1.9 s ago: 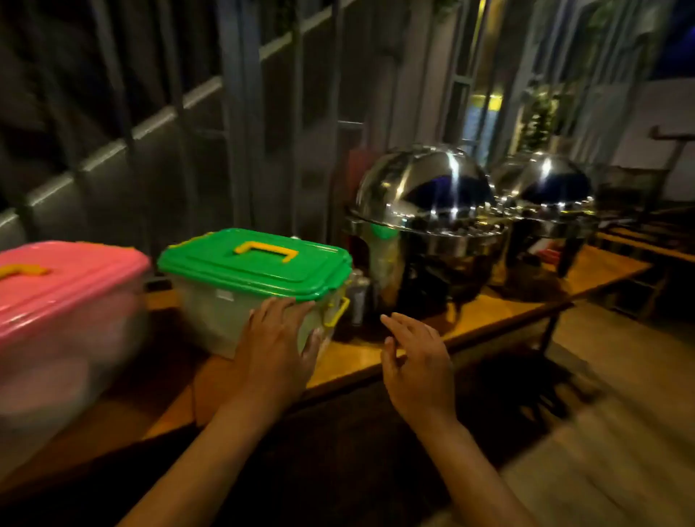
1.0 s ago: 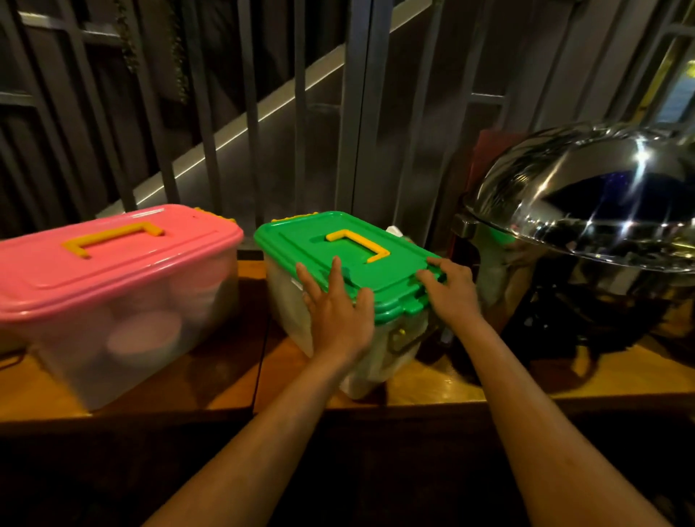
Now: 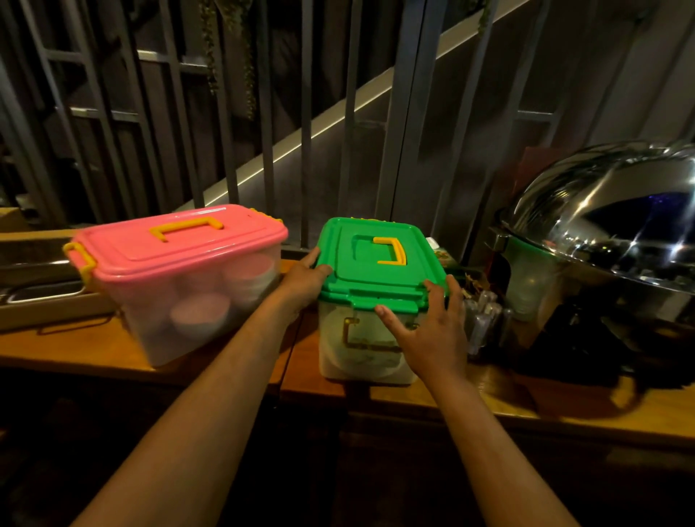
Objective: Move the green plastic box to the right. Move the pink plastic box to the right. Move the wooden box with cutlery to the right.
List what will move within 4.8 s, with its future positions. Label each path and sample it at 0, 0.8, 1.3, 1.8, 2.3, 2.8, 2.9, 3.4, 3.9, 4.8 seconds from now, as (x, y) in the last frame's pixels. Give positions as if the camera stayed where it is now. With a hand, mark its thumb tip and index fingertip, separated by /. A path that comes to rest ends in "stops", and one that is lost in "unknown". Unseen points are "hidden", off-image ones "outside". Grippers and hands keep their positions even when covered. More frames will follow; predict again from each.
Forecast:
plastic box with green lid: (376, 296) (351, 290) stops
plastic box with pink lid: (182, 277) (166, 269) (214, 280) (267, 285) (285, 285) (322, 288) stops
wooden cutlery box with black chopsticks: (49, 280) (49, 280) (49, 280) (49, 280) (49, 280) (49, 280) (49, 280) (92, 277) (104, 289) (209, 295)
left hand: (330, 264)/(322, 251) (55, 262)/(74, 249) (104, 236)/(108, 225) (181, 249)/(175, 235) (201, 252)/(195, 242) (16, 276)/(25, 262) outside outside outside (64, 276)/(74, 260)
right hand: (382, 309)/(425, 284) (87, 270)/(111, 252) (128, 281)/(144, 262) (203, 276)/(238, 271) (231, 277)/(262, 271) (69, 278)/(75, 266) (33, 274)/(37, 264) outside outside (80, 306)/(133, 271)

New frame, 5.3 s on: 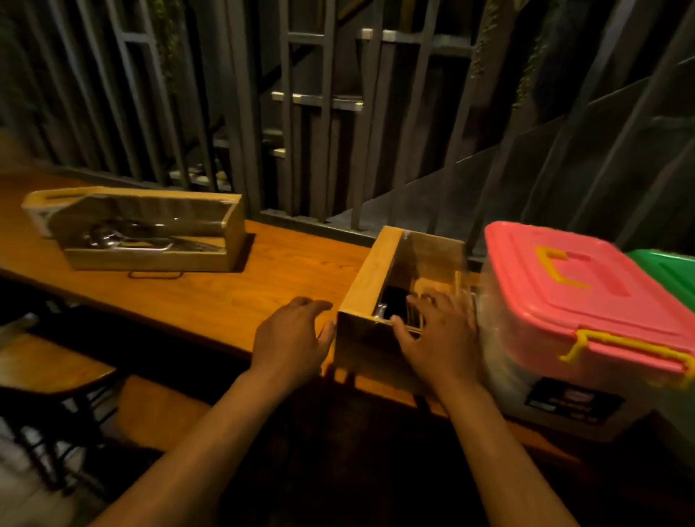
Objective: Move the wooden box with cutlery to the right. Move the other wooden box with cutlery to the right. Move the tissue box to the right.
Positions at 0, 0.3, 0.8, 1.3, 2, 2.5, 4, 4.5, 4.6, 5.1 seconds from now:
wooden cutlery box with black chopsticks: (407, 310) (432, 300) stops
wooden cutlery box with metal spoons: (150, 230) (150, 230) (150, 230) (155, 228) (144, 236) (154, 236) (306, 277) (335, 293) stops
left hand: (335, 315)/(330, 296) (196, 299)/(196, 280) (58, 245)/(63, 234) (83, 219)/(79, 205) (62, 216)/(71, 207) (78, 223)/(84, 212) (239, 267)/(239, 250) (124, 255)/(132, 237) (70, 255)/(79, 237) outside
right hand: (393, 314)/(407, 295) (267, 299)/(279, 276) (115, 266)/(130, 248) (124, 236)/(133, 213) (70, 240)/(108, 217) (101, 251)/(131, 223) (270, 304)/(293, 272) (162, 262)/(183, 239) (119, 256)/(138, 233) (5, 230)/(25, 213)

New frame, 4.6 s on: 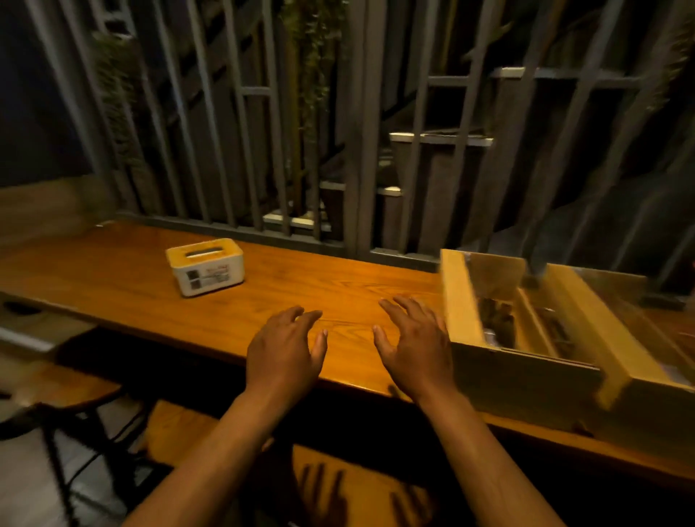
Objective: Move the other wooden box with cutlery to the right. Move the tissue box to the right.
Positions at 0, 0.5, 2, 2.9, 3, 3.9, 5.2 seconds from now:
wooden cutlery box with metal spoons: (513, 331) (513, 331) (513, 331) (513, 331) (513, 331) (513, 331) (487, 326)
white tissue box with orange top: (206, 266) (206, 266) (268, 281) (387, 311) (387, 308) (402, 261) (407, 262)
left hand: (325, 328)/(319, 306) (145, 302)/(144, 282) (236, 271)/(240, 267) (368, 311)/(357, 299) (367, 311)/(364, 292) (384, 284)/(392, 257) (494, 359)/(496, 314)
right hand: (375, 326)/(380, 297) (208, 299)/(220, 278) (257, 296)/(273, 278) (384, 332)/(394, 306) (386, 326)/(395, 303) (412, 292)/(412, 257) (520, 370)/(526, 309)

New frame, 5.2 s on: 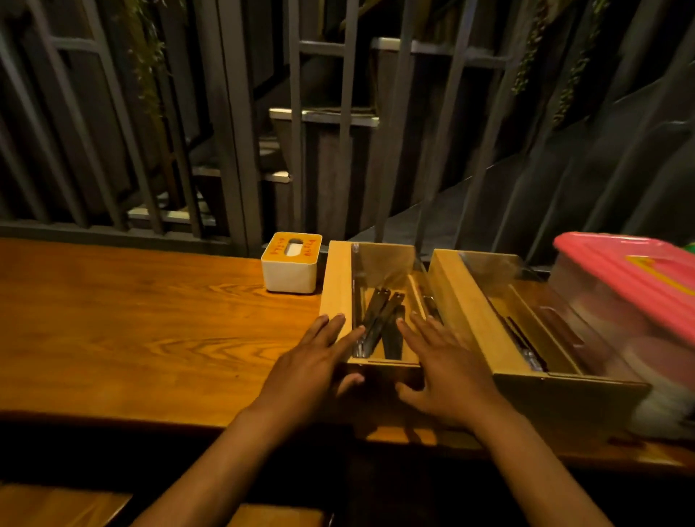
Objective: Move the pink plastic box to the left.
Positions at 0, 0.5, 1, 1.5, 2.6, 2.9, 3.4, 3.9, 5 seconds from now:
plastic box with pink lid: (632, 321) (632, 321) (632, 321) (632, 321) (632, 321) (632, 321) (632, 321) (606, 320) (580, 281)
wooden cutlery box with black chopsticks: (527, 342) (527, 342) (527, 342) (527, 342) (486, 301) (483, 297) (497, 299) (500, 304) (500, 304)
wooden cutlery box with metal spoons: (380, 321) (375, 297) (371, 288) (361, 290) stops
left hand: (364, 374)/(366, 320) (356, 326)/(359, 284) (353, 313)/(354, 275) (427, 336)/(425, 299) (506, 328)/(490, 297) (499, 323)/(486, 292) (506, 321)/(503, 282) outside (693, 296)/(663, 271)
right hand: (391, 383)/(397, 311) (385, 336)/(388, 279) (382, 323)/(384, 271) (478, 332)/(480, 285) (526, 339)/(516, 288) (521, 335)/(510, 286) (548, 336)/(535, 282) outside (690, 307)/(678, 254)

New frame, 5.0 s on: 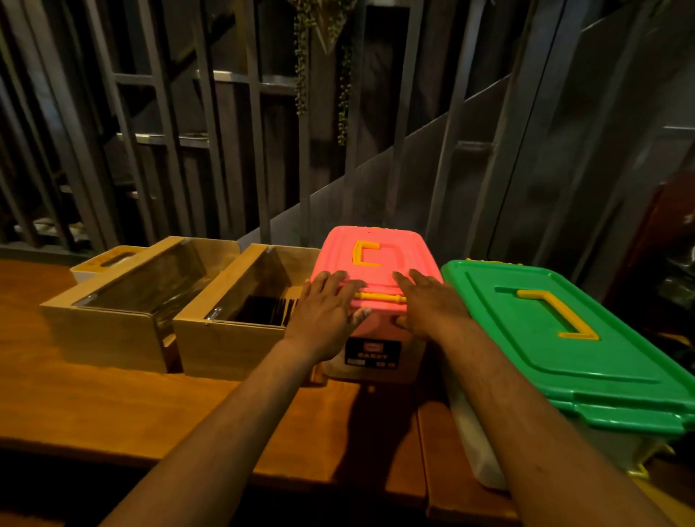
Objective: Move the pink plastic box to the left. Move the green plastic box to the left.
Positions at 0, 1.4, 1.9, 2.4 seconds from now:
plastic box with green lid: (565, 364) (511, 358) (501, 350) (484, 319)
plastic box with pink lid: (372, 297) (389, 302) stops
left hand: (367, 307)/(360, 283) (601, 424)/(561, 371) (593, 399)/(544, 347) (537, 336)/(505, 303)
right hand: (394, 320)/(396, 267) (642, 412)/(615, 359) (635, 416)/(611, 343) (566, 349)/(558, 302)

